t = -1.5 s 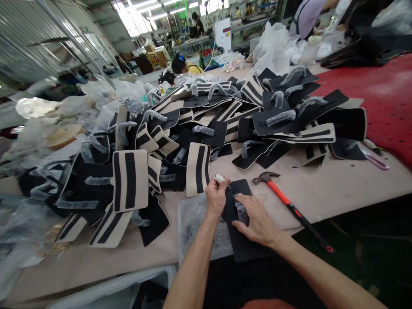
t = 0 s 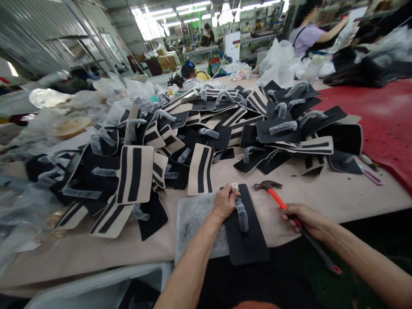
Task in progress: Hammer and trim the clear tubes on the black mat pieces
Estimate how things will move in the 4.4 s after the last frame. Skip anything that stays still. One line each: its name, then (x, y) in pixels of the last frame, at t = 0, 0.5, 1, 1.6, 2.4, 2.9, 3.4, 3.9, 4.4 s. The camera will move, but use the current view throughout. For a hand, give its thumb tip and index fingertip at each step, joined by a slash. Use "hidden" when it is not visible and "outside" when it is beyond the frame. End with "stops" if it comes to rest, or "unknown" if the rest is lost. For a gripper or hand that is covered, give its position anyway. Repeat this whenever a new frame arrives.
claw hammer with red and black handle: (294, 218) (277, 193) (285, 192) (291, 210) (291, 210) (291, 210) (291, 210) (287, 206) (287, 203)
small white-handled punch tool: (234, 188) (234, 190) (234, 188) (233, 187) (197, 178) (228, 184) (229, 185) (234, 187) (237, 191)
black mat piece with clear-wrapped handle and striped back: (245, 225) (245, 225) (245, 225) (246, 225) (247, 217) (246, 226) stops
left hand: (236, 193)/(238, 190) (237, 193)/(238, 192) (236, 193)/(239, 190) (239, 190)/(235, 188) (204, 178)/(203, 179) (234, 186)/(232, 185) (234, 186)/(232, 185) (237, 191)/(238, 190) (239, 194)/(241, 191)
right hand: (281, 211)/(282, 215) (266, 192)/(276, 198) (273, 191)/(280, 199) (246, 221)/(231, 213) (253, 205)/(250, 199) (239, 217)/(239, 205) (238, 216)/(240, 207) (271, 202)/(275, 195) (282, 196)/(283, 206)

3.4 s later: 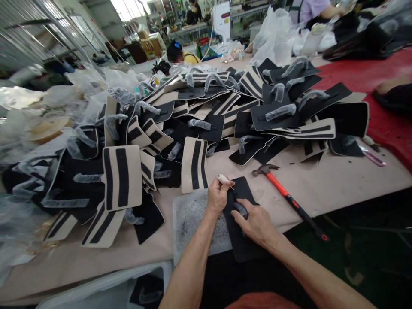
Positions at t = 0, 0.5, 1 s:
small white-handled punch tool: (224, 180) (230, 181) (232, 185)
left hand: (229, 180)/(228, 180) (233, 185)/(234, 184) (235, 189)/(237, 185)
right hand: (235, 211)/(237, 201) (269, 194)/(273, 186) (281, 188)/(282, 198)

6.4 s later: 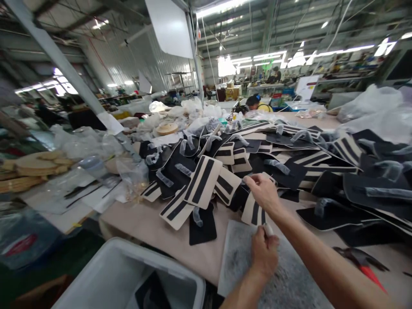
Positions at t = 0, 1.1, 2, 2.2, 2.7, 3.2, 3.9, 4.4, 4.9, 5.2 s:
claw hammer with red and black handle: (373, 277) (373, 277) (373, 277) (373, 277) (373, 277) outside outside outside (403, 288) (401, 299)
small white-handled punch tool: (268, 231) (259, 224) (289, 223) (293, 224) (295, 226) (302, 235) (305, 239) stops
black mat piece with clear-wrapped handle and striped back: (203, 181) hidden (312, 292) (309, 290) (315, 292) (319, 297) stops
left hand: (274, 239)/(273, 238) (259, 223)/(261, 229) (297, 227)/(293, 225) (303, 229)/(296, 224) (303, 231)/(299, 230) (307, 241)/(310, 239) (307, 245)/(309, 243) (305, 244)/(308, 244) (304, 245)/(308, 244) (306, 245)/(310, 241)

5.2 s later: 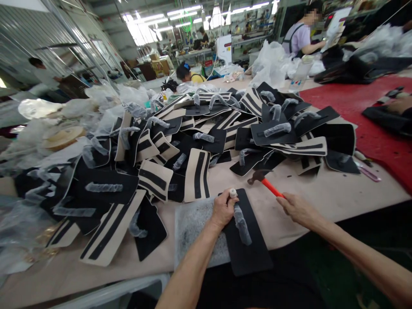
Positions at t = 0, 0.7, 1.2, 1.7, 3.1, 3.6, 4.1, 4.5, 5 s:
claw hammer with red and black handle: (285, 200) (286, 204) (286, 204) (286, 204) (285, 202) (284, 198) (298, 181) (286, 196) (287, 200)
small white-handled punch tool: (232, 194) (233, 189) (210, 182) (219, 188) (237, 193) stops
left hand: (235, 198)/(237, 194) (243, 194)/(236, 193) (217, 182)/(214, 181) (226, 189)/(223, 187) (238, 197)/(240, 193) stops
right hand: (277, 196)/(280, 203) (238, 220)/(230, 220) (252, 214)/(247, 211) (238, 217)/(239, 210) (275, 204)/(277, 196) (279, 194)/(280, 204) (281, 191)/(288, 200) (277, 195)/(286, 205) (280, 197)/(285, 207)

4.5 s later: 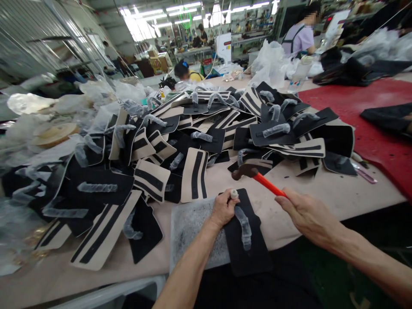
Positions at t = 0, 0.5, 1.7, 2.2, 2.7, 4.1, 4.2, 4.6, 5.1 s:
small white-handled punch tool: (234, 195) (233, 194) (205, 195) (204, 202) hidden (208, 199) (208, 198) (221, 188) (222, 189)
black mat piece with clear-wrapped handle and striped back: (247, 232) (247, 232) (241, 219) outside outside stops
black mat piece with clear-wrapped handle and striped back: (194, 175) (194, 175) (194, 175) (194, 175) (192, 179) (238, 222) (237, 221) (241, 230) (241, 230)
left hand: (236, 199)/(238, 195) (236, 199)/(238, 195) (213, 194)/(212, 192) (208, 205)/(210, 206) unknown
right hand: (275, 197)/(284, 206) (278, 198)/(283, 207) (249, 207)/(241, 204) outside (187, 174)/(183, 166) (243, 215)/(225, 203) (239, 213)/(224, 206) (240, 220)/(229, 219) (239, 220)/(229, 218)

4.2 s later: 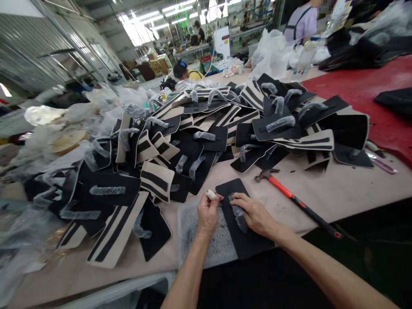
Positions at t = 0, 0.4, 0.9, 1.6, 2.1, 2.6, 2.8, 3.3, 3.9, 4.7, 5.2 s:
claw hammer with red and black handle: (292, 197) (292, 197) (292, 197) (294, 204) (278, 192) (278, 194) (282, 193) (290, 203) stops
small white-handled punch tool: (212, 196) (225, 186) (226, 187) (231, 191) (234, 191) (234, 194) (233, 193) (233, 192) (213, 171) (227, 185) (230, 187)
black mat piece with clear-wrapped handle and striped back: (243, 219) (247, 227) (247, 227) (248, 228) (248, 228) (248, 228) (248, 228) (248, 229) (245, 228) (250, 229) (251, 229)
left hand: (217, 196)/(216, 193) (230, 186)/(227, 183) (230, 187)/(229, 186) (235, 194)/(236, 192) (236, 196)/(237, 193) (235, 196)/(237, 194) (236, 196)/(237, 192) (239, 195)/(236, 192) (223, 175)/(223, 176) (232, 186)/(230, 184) (236, 188)/(234, 188)
right hand: (244, 210)/(229, 204) (246, 217)/(234, 216) (245, 217)/(235, 216) (287, 207)/(289, 205) (271, 193)/(281, 200) (266, 197)/(279, 202) (275, 191)/(282, 203) (246, 228)/(232, 226) (244, 222)/(234, 221) (241, 214)/(242, 202) (240, 215)/(242, 206)

